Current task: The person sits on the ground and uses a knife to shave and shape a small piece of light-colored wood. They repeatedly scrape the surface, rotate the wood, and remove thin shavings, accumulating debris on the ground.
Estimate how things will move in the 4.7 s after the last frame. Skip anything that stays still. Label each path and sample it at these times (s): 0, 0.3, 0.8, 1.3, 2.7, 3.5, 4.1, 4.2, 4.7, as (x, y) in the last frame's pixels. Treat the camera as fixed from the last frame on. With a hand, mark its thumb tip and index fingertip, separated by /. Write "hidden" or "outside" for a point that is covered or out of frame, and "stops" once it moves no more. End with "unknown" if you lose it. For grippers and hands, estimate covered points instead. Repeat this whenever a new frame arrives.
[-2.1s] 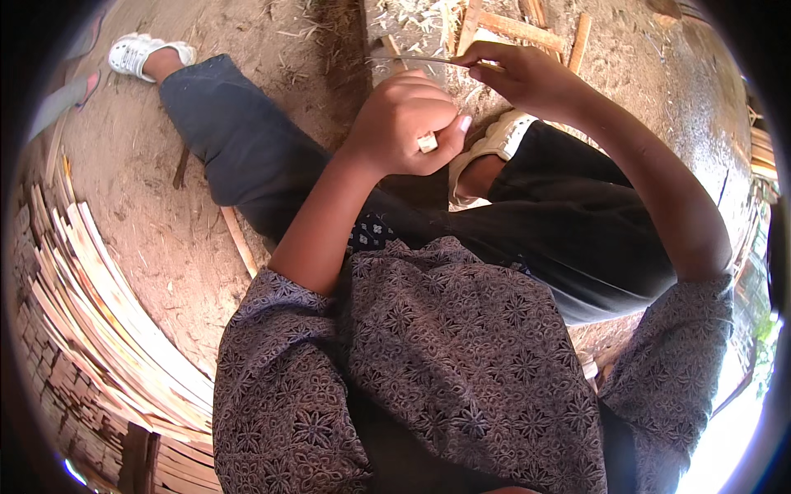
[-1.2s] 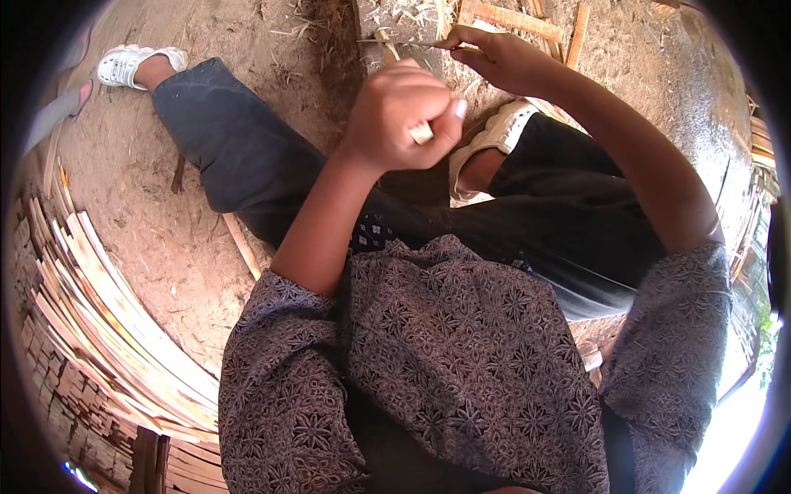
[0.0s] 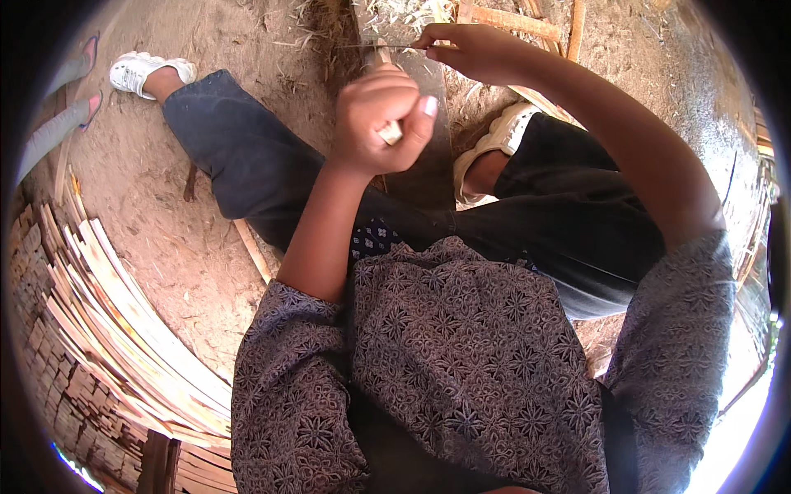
thin-bladed carving knife: (405, 48) (407, 44) (390, 62) (415, 48) (457, 44) (435, 34) (434, 48) stops
small light-colored wood stick: (386, 68) (382, 65) (377, 70) (387, 67) (419, 81) (407, 72) (411, 89) stops
left hand: (425, 98)/(399, 117) (419, 95)/(393, 118) (418, 102)/(385, 121) (435, 111)/(398, 126) (479, 158)/(461, 153) (498, 152)/(453, 124) (465, 127)/(431, 146) (469, 130)/(433, 148) (467, 143)/(434, 155)
right hand: (425, 54)/(423, 48) (426, 52)/(419, 45) (419, 64)/(411, 62) (437, 51)/(432, 48) (475, 49)/(476, 43) (447, 42)/(450, 35) (444, 50)/(451, 46) (439, 44)/(448, 41) (442, 51)/(453, 47)

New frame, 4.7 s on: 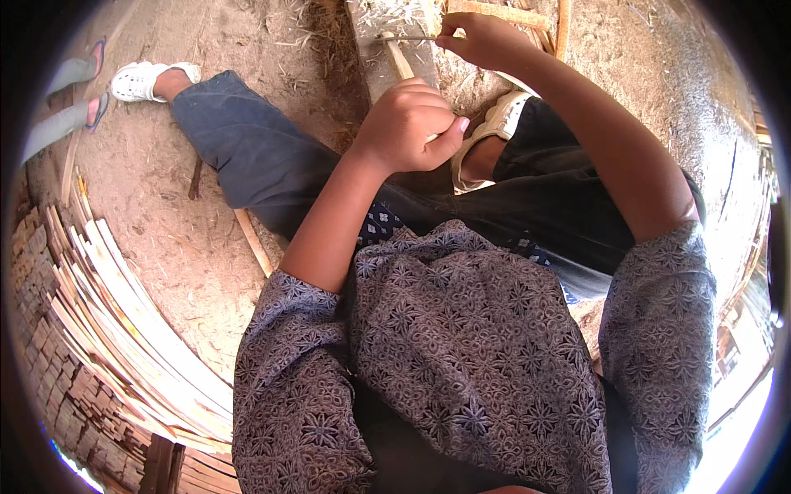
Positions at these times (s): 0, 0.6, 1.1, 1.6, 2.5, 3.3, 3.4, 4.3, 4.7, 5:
thin-bladed carving knife: (429, 38) (432, 38) (390, 38) (394, 53) (411, 53) (401, 51) (393, 52) (407, 55) stops
small light-colored wood stick: (405, 73) (398, 65) (346, 38) (338, 35) (357, 35) (353, 44) (353, 44) (375, 37) stops
left hand: (460, 120)/(429, 133) (449, 110)/(413, 125) (262, 13)/(292, 39) (233, 12)/(277, 34) (272, 13)/(299, 38) (277, 32)/(304, 55) (277, 34)/(306, 57) (329, 34)/(350, 63) (335, 38)/(355, 69) (352, 52)/(363, 83)
right hand: (436, 42)/(447, 39) (437, 43)/(446, 38) (406, 54)/(401, 38) (413, 77)/(407, 62) (422, 71)/(417, 60) (413, 67)/(410, 56) (411, 69)/(407, 58) (419, 70)/(416, 58) (422, 68)/(417, 55) (423, 74)/(417, 59)

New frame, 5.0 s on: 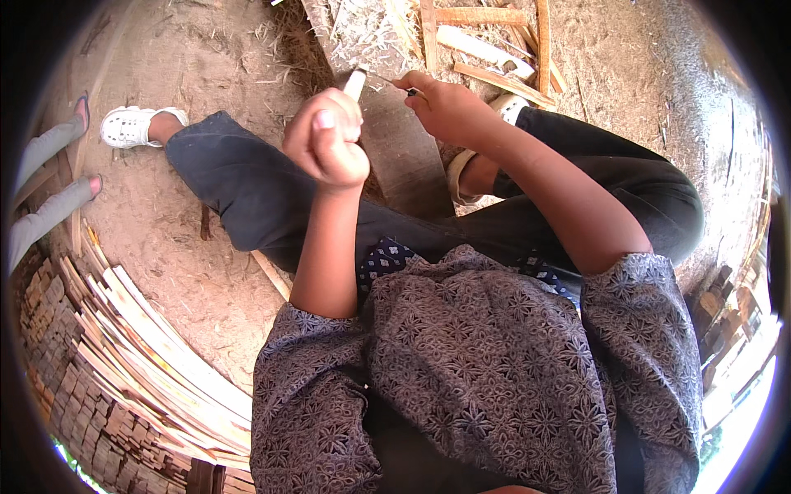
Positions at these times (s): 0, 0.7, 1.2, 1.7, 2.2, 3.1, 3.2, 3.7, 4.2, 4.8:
thin-bladed carving knife: (392, 83) (393, 74) (399, 75) (399, 78) (408, 84) (408, 80) (402, 82) (395, 74) (397, 71) (404, 72)
small light-colored wood stick: (352, 90) (363, 90) (362, 93) (347, 96) (376, 92) (360, 95) (352, 100) (351, 99) (349, 98) (361, 99)
left hand: (327, 109)/(346, 133) (391, 120)/(376, 138) (415, 122)/(388, 139) (308, 139)/(337, 150) (402, 114)/(397, 138) (361, 120)/(372, 145) (338, 124)/(358, 147) (341, 130)/(357, 149) (318, 128)/(343, 148) (384, 126)/(379, 144)
right hand: (407, 98)/(399, 82) (410, 91)/(403, 76) (414, 90)/(406, 75) (419, 92)/(409, 78) (427, 104)/(417, 88) (424, 97)/(417, 82) (420, 100)/(413, 84) (410, 91)/(402, 75) (409, 84)/(404, 72) (415, 87)/(412, 77)

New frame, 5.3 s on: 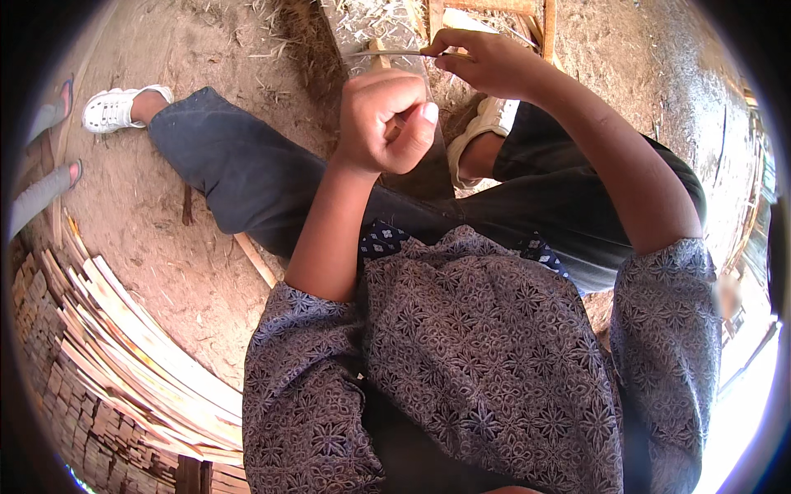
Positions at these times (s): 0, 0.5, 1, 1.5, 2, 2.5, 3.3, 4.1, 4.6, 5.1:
thin-bladed carving knife: (415, 53) (418, 42) (411, 39) (411, 42) (420, 53) (414, 41) (409, 55) (414, 55) (391, 39) (406, 47)
small light-colored wood stick: (382, 67) (382, 64) (393, 63) (394, 64) (376, 71) (382, 68) (358, 70) (378, 64) (383, 62) (370, 64)
left hand: (435, 105)/(402, 117) (424, 100)/(394, 122) (442, 107)/(413, 120) (433, 107)/(407, 118) (368, 93)/(379, 118) (371, 91)/(378, 118) (298, 96)/(337, 118) (343, 69)/(363, 99) (353, 72)/(369, 104) (315, 80)/(348, 105)
right hand: (435, 64)/(430, 54) (436, 51)/(432, 45) (426, 44)/(420, 39) (420, 54)/(417, 45) (434, 61)/(431, 52) (420, 51)/(416, 42) (426, 61)/(422, 52) (425, 63)/(422, 55) (396, 46)/(395, 37) (419, 57)/(418, 48)

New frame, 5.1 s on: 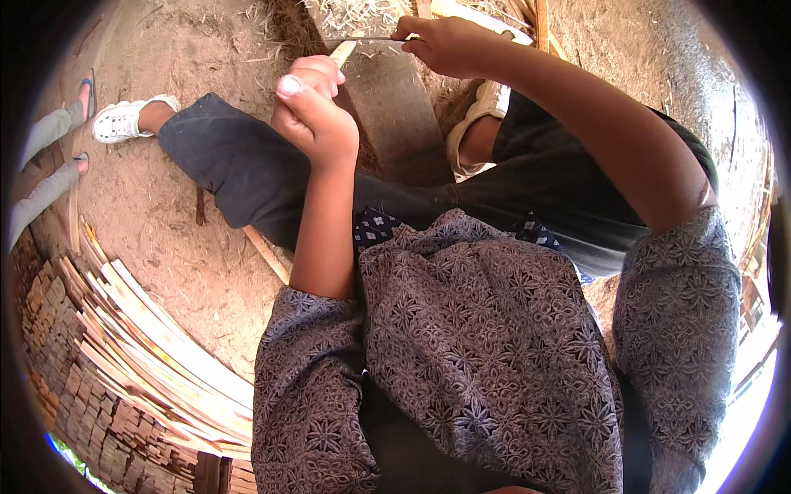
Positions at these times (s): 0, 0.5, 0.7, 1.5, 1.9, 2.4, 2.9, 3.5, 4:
thin-bladed carving knife: (389, 40) (377, 36) (393, 41) (384, 36) (367, 31) (386, 43) (386, 28) (375, 60) (340, 48)
small light-colored wood stick: (339, 57) (343, 51) (347, 55) (331, 59) (359, 45) (338, 54) (323, 42) stops
left hand: (285, 78)/(326, 98) (297, 58)/(328, 86) (316, 62)/(342, 83) (274, 62)/(308, 92) (323, 36)/(345, 74) (297, 50)/(313, 95) (213, 60)/(289, 44) (235, 36)/(291, 49) (213, 53)/(282, 53)
right hand: (403, 47)/(402, 39) (393, 40)/(395, 39) (402, 49)/(399, 40) (398, 40)/(397, 35) (383, 37)/(378, 29) (392, 50)/(393, 41) (395, 48)/(395, 28) (386, 82)/(379, 60) (372, 80)/(366, 61)

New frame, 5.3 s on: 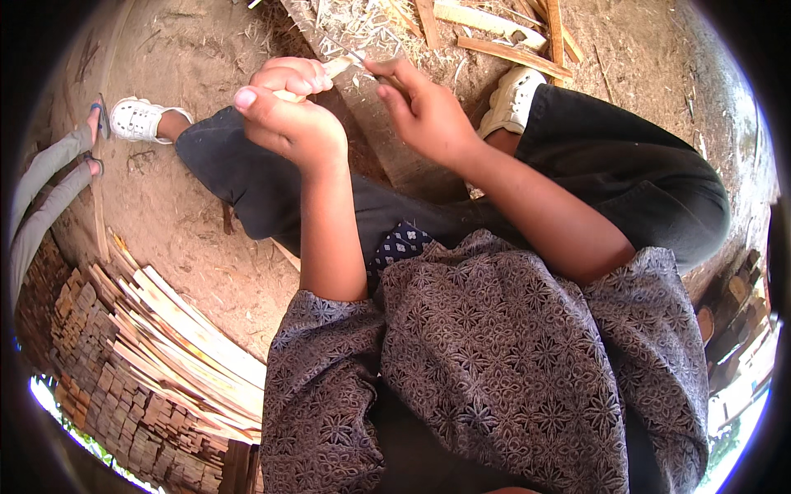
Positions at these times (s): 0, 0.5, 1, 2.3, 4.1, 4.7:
thin-bladed carving knife: (367, 68) (357, 74) (363, 76) (370, 74) (382, 53) (395, 55)
small light-colored wood stick: (324, 73) (331, 82) (333, 79) (330, 82) (339, 108) (336, 107)
left hand: (230, 101)/(299, 90) (248, 103)/(307, 110) (252, 100)/(315, 106) (249, 98)/(313, 101) (348, 131)/(354, 148) (347, 129)/(353, 152)
right hand: (385, 88)/(378, 68) (378, 91)/(367, 71) (379, 97)/(371, 77) (390, 97)/(384, 79) (387, 58)/(393, 48) (406, 63)/(408, 54)

